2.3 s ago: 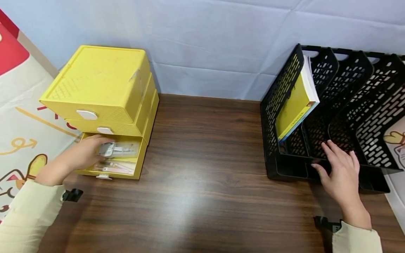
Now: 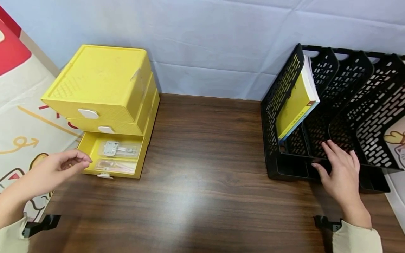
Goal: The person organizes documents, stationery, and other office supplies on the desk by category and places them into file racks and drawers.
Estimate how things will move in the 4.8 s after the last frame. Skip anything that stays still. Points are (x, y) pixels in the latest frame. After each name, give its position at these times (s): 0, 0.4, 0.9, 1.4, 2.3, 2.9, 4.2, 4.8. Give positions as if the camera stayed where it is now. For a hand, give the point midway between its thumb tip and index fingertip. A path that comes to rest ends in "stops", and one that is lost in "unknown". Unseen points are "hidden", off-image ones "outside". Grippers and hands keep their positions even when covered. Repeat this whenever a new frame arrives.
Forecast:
yellow drawer with white handle: (108, 159) (108, 159) (108, 159) (108, 159) (108, 159) (108, 159) (114, 145) hidden
left hand: (94, 163) (90, 181) (103, 183) (106, 181) (110, 179) (111, 179) (118, 157) unknown

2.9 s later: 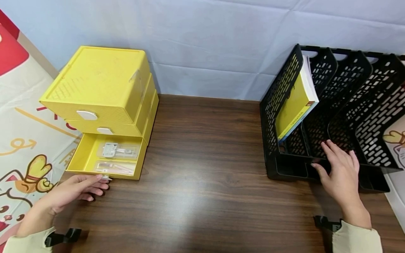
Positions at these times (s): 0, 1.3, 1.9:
yellow drawer with white handle: (107, 160) (112, 146) hidden
left hand: (110, 180) (117, 158) unknown

